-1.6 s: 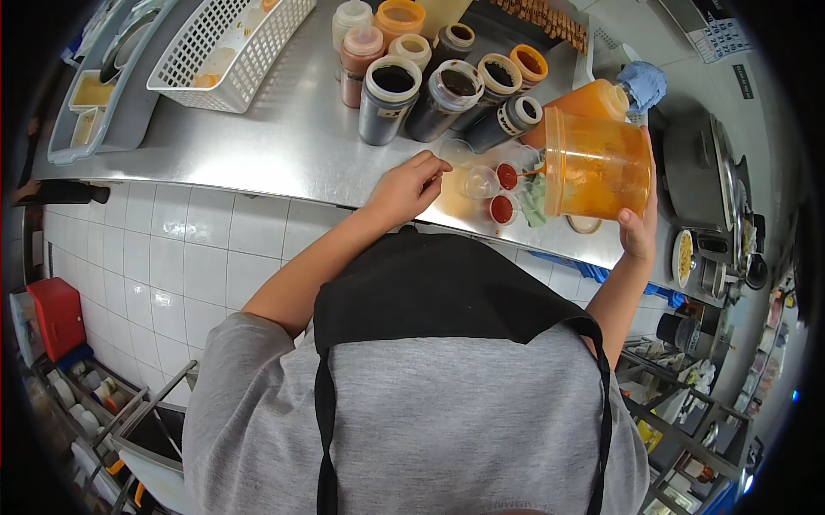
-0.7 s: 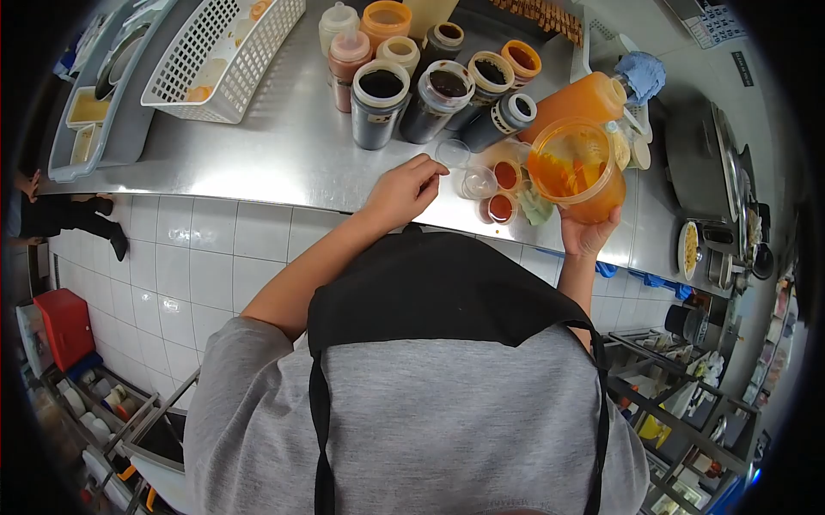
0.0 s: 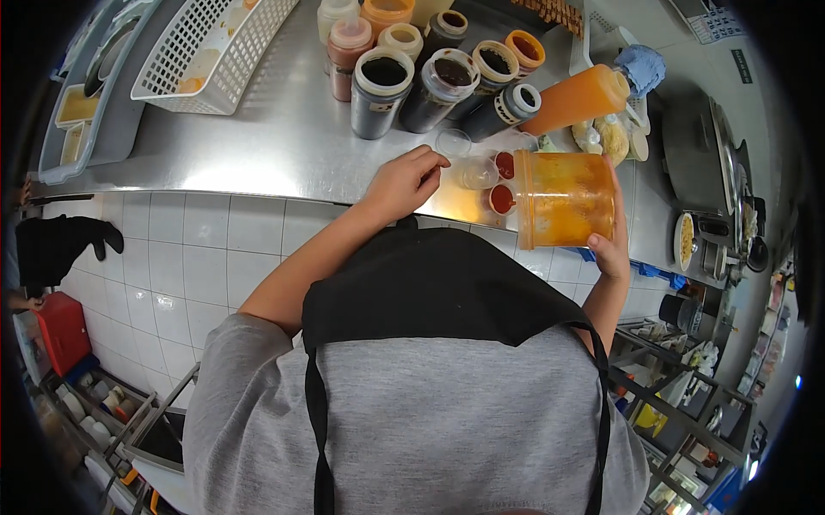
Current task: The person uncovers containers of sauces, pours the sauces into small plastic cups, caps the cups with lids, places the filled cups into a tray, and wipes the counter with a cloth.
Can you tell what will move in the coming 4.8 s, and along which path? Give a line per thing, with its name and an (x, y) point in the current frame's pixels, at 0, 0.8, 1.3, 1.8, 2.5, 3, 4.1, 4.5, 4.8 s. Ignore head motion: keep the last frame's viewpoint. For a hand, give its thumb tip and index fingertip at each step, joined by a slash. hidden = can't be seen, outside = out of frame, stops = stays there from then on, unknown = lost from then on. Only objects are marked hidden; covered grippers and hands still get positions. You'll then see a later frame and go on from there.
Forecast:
orange-stained plastic tub: (565, 200) (595, 199) (590, 196) (587, 194) (598, 195) outside (89, 117) stops
left hand: (438, 173)/(444, 165) (436, 174)/(442, 168) (436, 174)/(442, 167) (437, 174)/(442, 168) (527, 167)/(524, 148) outside (355, 154)/(353, 132) (508, 232)/(535, 193) (511, 229)/(549, 197)
right hand: (590, 237)/(605, 158) (618, 254)/(646, 157) unknown

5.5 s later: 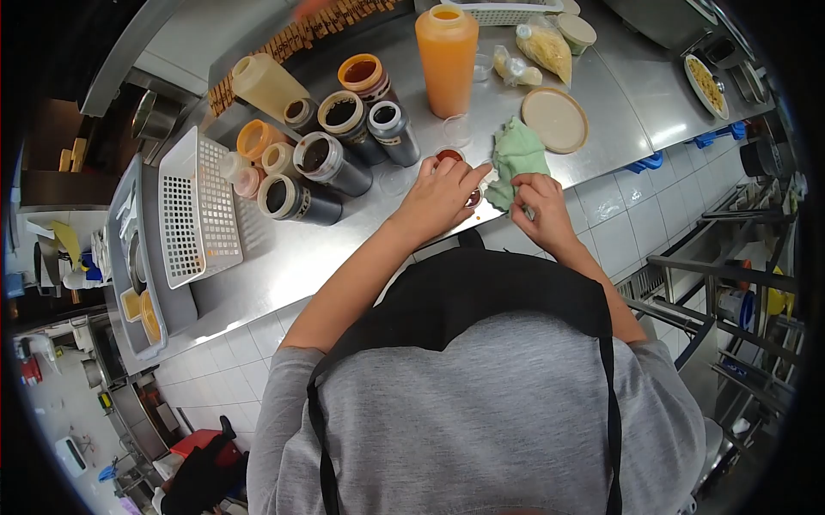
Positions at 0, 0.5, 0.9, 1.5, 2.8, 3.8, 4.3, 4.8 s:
small cup of red sauce: (472, 197) (474, 180) (462, 158) (476, 192) (484, 189) (398, 217) (361, 230) (361, 230)
small cup of red sauce: (449, 158) (449, 158) (449, 158) (449, 158) (449, 158) (449, 158) (467, 162) (483, 169)
green cloth: (517, 160) (517, 156) (501, 178) (503, 153) stops
left hand: (471, 209)/(488, 167) (474, 196)/(486, 147) (466, 173)/(475, 120) (478, 216)/(492, 143) (487, 193)/(474, 170) (390, 221)/(371, 195) (471, 181)/(459, 123) (497, 187)/(461, 129)
right hand: (519, 205)/(524, 201) (528, 186)/(534, 185) (486, 233)/(483, 226) (494, 159)/(468, 171) (475, 145)/(482, 171) (487, 151)/(489, 145) (493, 139)/(483, 145) (482, 146)/(474, 155)

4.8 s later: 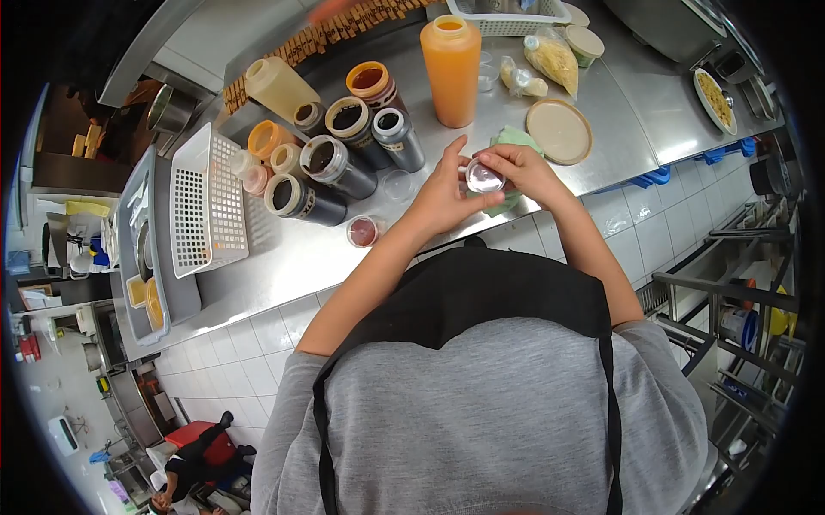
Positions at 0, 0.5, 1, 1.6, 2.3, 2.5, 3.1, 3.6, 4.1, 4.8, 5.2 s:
small cup of red sauce: (363, 232) (363, 232) (363, 236) (362, 242) (362, 249) (348, 260) (262, 273) (128, 223) (125, 214) (156, 145) (174, 128)
small cup of red sauce: (485, 178) (469, 189) (361, 230) (360, 232) (360, 241) (345, 250) (260, 264) (132, 215) (130, 204) (160, 136) (179, 121)
clear tray cover with wooden clothespins: (322, 33) (322, 33) (322, 33) (322, 33) (322, 33) (322, 33) (322, 33) (322, 33) (308, 44) (309, 42) (310, 19)
empty clear plastic cups: (429, 199) (429, 199) (429, 199) (453, 202) outside hidden hidden hidden hidden hidden hidden
left hand: (495, 195)/(463, 137) (483, 181)/(465, 164) (360, 233)/(352, 216) (376, 242)/(351, 211) (375, 251)/(350, 221) (368, 261)/(338, 223) (292, 270)/(232, 228) (149, 219)/(114, 195) (139, 214)/(118, 185) (165, 148)/(157, 122) (183, 133)/(178, 110)
right hand: (483, 155)/(476, 163) (454, 147)/(468, 171) (438, 187)/(445, 173) (461, 217)/(446, 186) outside outside outside (172, 120)/(159, 113) (217, 111)/(216, 104) (214, 112)/(215, 101) (206, 83)/(203, 80)

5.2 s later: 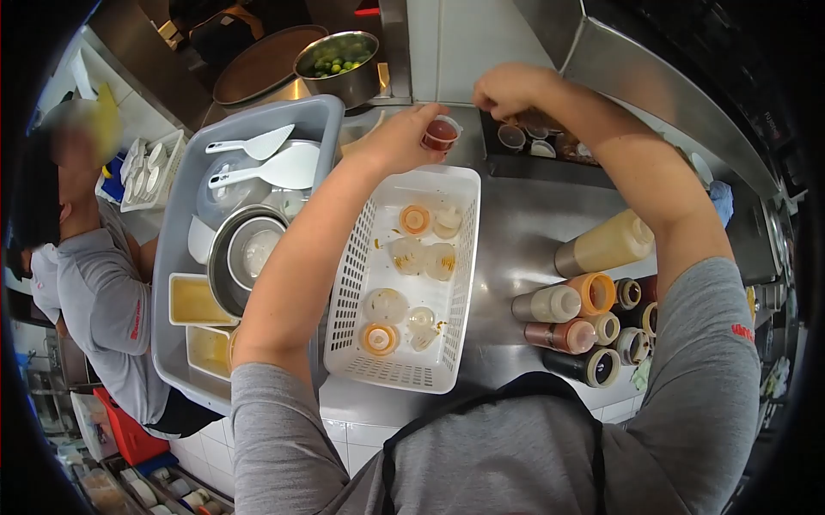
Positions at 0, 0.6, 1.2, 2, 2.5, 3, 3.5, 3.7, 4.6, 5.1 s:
small cup of red sauce: (438, 140) (503, 142) (552, 147) (552, 147) hidden hidden hidden hidden hidden hidden
small cup of red sauce: (441, 131) (555, 132) hidden hidden hidden hidden hidden hidden hidden hidden
green cloth: (773, 379) (773, 379) (773, 379) (773, 379) (773, 379) (773, 379) (666, 371) (650, 368) stops
round beige lid: (685, 339) (685, 339) (685, 339) (685, 339) (685, 339) (685, 339) (685, 339) (685, 339) (704, 350) (566, 338)
clear tray cover with wooden clothespins: (586, 129) (509, 92) (553, 103) (616, 127) (584, 151) stops
left hand: (441, 158)/(447, 114) (551, 154)/(554, 116) (558, 141)/(554, 113) (482, 185)/(494, 129) outside/(463, 494) outside (637, 503)/(661, 448) (649, 488)/(675, 435) (672, 419)/(680, 383) (583, 440)/(590, 401)
right hand: (501, 116)/(496, 108) (500, 86)/(493, 81) (499, 86)/(494, 83) (488, 106)/(486, 97) (685, 359)/(685, 316) (717, 386)/(723, 375) (644, 376)/(648, 363) (687, 350)/(686, 357) (719, 361)/(718, 366) (672, 407)/(670, 392)

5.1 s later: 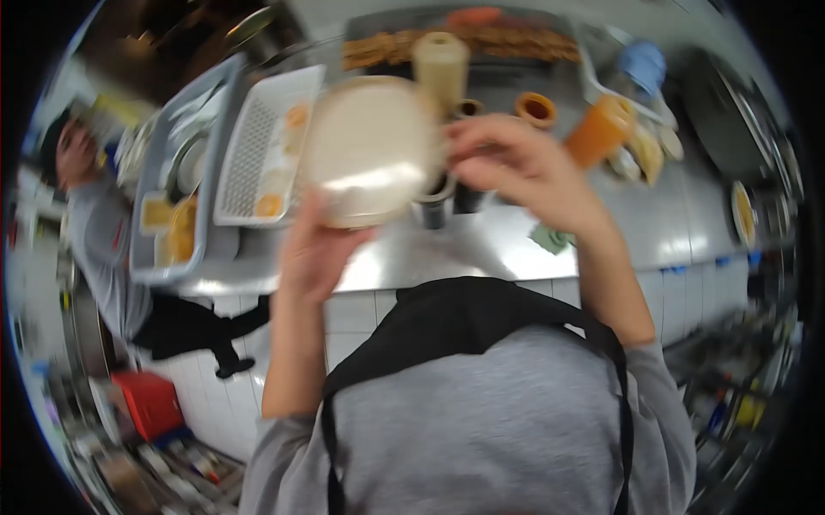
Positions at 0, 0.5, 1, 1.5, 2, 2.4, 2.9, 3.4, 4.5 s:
green cloth: (552, 237) (572, 222) (595, 240) (595, 221) (591, 208) (590, 208) (588, 209) (590, 206) (553, 200)
round beige lid: (371, 151) (172, 158) (191, 173) stops
tall orange squeeze bottle: (599, 130) (599, 130) (599, 130) (603, 141) (578, 109) (520, 77) stops
tall pale yellow squeeze bottle: (441, 70) (441, 70) (441, 70) (441, 70) (441, 70) (441, 70) (441, 83) (416, 26) (312, 198)
left hand: (302, 191)/(334, 167) (151, 193)/(165, 182) (609, 258)/(622, 216) (625, 147)/(640, 75) (599, 103)/(590, 46) (545, 72)/(519, 19) (477, 68)/(452, 18) (418, 4)/outside (314, 193)/(232, 136)
right hand: (474, 169)/(465, 151) (584, 233)/(588, 218) (610, 239)/(607, 231) (584, 247)/(597, 233) (580, 228)/(590, 224) unknown

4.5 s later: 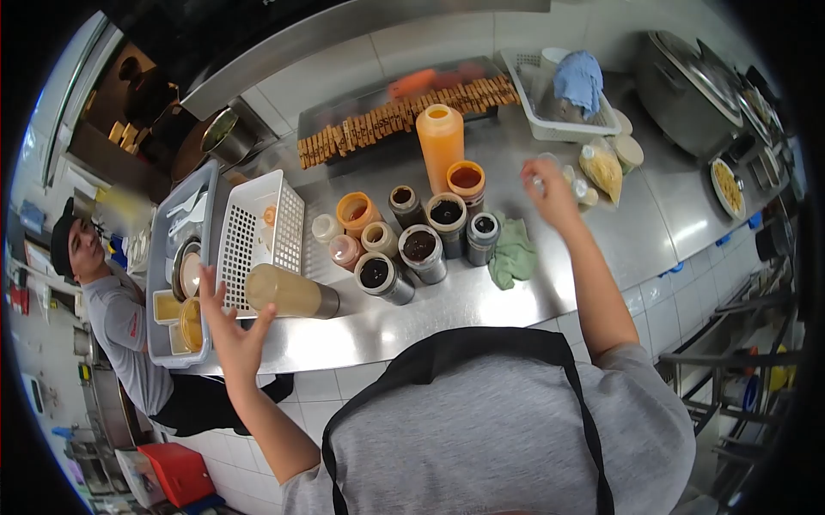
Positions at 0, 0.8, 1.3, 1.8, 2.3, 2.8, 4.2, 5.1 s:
empty clear plastic cups: hidden hidden hidden hidden hidden (524, 203) (437, 320) (416, 336)
left hand: (275, 304)/(207, 267) (381, 307)/(374, 301) (388, 308)/(361, 289) (380, 313)/(348, 295) (376, 341)/(353, 328) (385, 329)/(366, 317) (432, 335)/(424, 309) (403, 352)/(406, 348)
right hand: (529, 185)/(529, 175) (534, 70)/(532, 65) (540, 79)/(537, 62) (536, 69)/(533, 56) (583, 88)/(575, 72) (535, 223)/(525, 198) (445, 348)/(440, 311) (426, 362)/(419, 328)

